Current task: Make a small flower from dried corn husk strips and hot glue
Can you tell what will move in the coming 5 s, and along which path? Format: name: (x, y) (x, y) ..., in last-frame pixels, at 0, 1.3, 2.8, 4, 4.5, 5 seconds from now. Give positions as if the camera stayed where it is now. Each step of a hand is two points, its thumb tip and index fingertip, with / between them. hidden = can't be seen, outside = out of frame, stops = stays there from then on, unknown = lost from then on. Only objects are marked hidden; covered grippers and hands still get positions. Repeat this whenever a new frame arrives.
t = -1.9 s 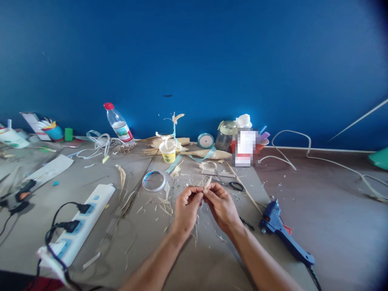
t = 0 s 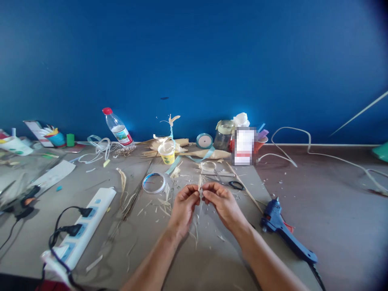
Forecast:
small corn husk strip: (200, 186) (206, 193) (210, 192) (201, 182) (201, 182) (206, 184)
left hand: (201, 192)/(199, 191) (204, 196)/(204, 198) (205, 197)/(204, 199) (198, 192)/(200, 191) (200, 191)/(196, 189) (202, 192)/(202, 190)

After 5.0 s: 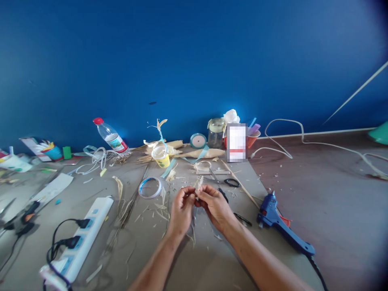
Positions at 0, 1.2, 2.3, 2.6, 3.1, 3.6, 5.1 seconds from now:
left hand: (195, 194)/(196, 192) (188, 190)/(190, 194) (184, 188)/(185, 188) (185, 188)/(186, 188) (185, 188)/(187, 190) (181, 187)/(183, 188) (182, 188)/(185, 188)
right hand: (197, 192)/(201, 194) (195, 189)/(195, 188) (225, 176)/(221, 175) (224, 176)/(220, 172) (216, 181)/(212, 181) (209, 189)/(208, 193) (229, 174)/(223, 173)

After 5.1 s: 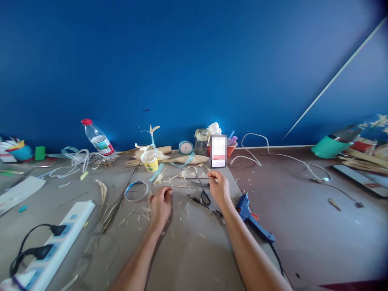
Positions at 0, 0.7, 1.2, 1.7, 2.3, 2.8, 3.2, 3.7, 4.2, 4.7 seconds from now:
left hand: (169, 191)/(172, 191) (169, 194)/(171, 188) (170, 193)/(173, 190) (181, 201)/(188, 198) (182, 203)/(187, 206) (177, 198)/(181, 201) (183, 202)/(189, 203) (173, 198)/(178, 201) (165, 190)/(165, 195) (166, 190)/(166, 197)
right hand: (212, 178)/(207, 177) (227, 179)/(221, 174) (212, 185)/(207, 186) (183, 200)/(183, 190) (186, 203)/(185, 196) (188, 204)/(187, 193) (188, 204)/(188, 193) (191, 198)/(190, 192) (200, 185)/(202, 188) (203, 184)/(205, 187)

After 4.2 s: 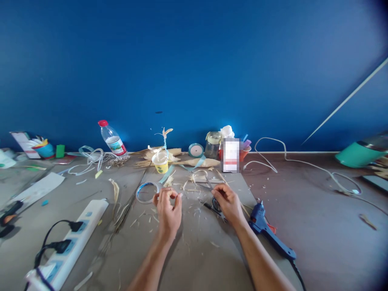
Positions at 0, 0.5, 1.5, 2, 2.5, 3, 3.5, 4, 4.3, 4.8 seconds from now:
small corn husk strip: hidden hidden hidden (196, 199) (201, 195) (201, 198) (200, 199) (202, 202) (203, 202) (205, 202)
left hand: (178, 193)/(177, 198) (178, 193)/(178, 200) (169, 193)/(172, 187) (191, 198)/(189, 195) (189, 199)/(191, 192) (191, 197)/(191, 201) (194, 200)/(193, 206) (198, 203)/(197, 209) (199, 205)/(199, 211) (196, 200)/(200, 205)
right hand: (213, 190)/(215, 193) (216, 189)/(218, 192) (216, 189)/(214, 192) (201, 201)/(198, 193) (208, 191)/(207, 198) (207, 193)/(204, 195) (204, 197)/(203, 205) (207, 194)/(211, 202) (207, 194)/(212, 198) (208, 192)/(210, 188)

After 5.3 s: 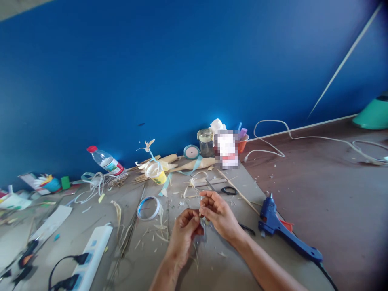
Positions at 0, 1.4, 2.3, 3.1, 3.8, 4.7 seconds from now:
small corn husk strip: (201, 217) (197, 211) (192, 212) (193, 212) (189, 210) (187, 214)
black-handled scissors: (222, 191) (222, 191) (222, 191) (221, 199) (221, 185) (198, 212)
left hand: (199, 216)/(200, 220) (196, 213)/(195, 216) (191, 212)/(191, 211) (195, 214)/(194, 208) (191, 209)/(189, 212) (185, 208)/(184, 211)
right hand: (200, 208)/(201, 196) (206, 207)/(197, 199) (196, 215)/(193, 219) (223, 203)/(222, 189) (219, 189)/(219, 180) (202, 219)/(194, 207)

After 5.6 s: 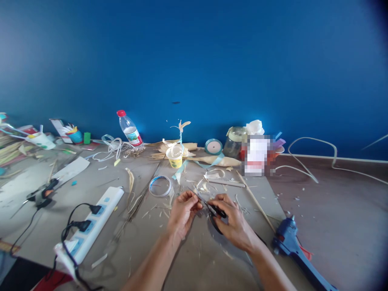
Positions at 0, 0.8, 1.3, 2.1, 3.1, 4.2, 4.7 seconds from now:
small corn husk strip: (200, 200) (197, 195) (198, 187) (198, 186) (208, 207) (215, 208) (218, 206)
black-handled scissors: (212, 209) (212, 209) (220, 206) (231, 198) (242, 197) stops
left hand: (200, 196)/(196, 200) (200, 196)/(196, 199) (200, 195)/(197, 196) (198, 194)/(196, 197) (207, 201)/(203, 203) (215, 210)/(212, 213) (217, 211)/(212, 215)
right hand: (217, 219)/(207, 207) (217, 218)/(207, 208) (218, 210)/(214, 200) (230, 199)/(228, 189) (214, 209)/(209, 203) (217, 203)/(219, 211) (222, 199)/(227, 209)

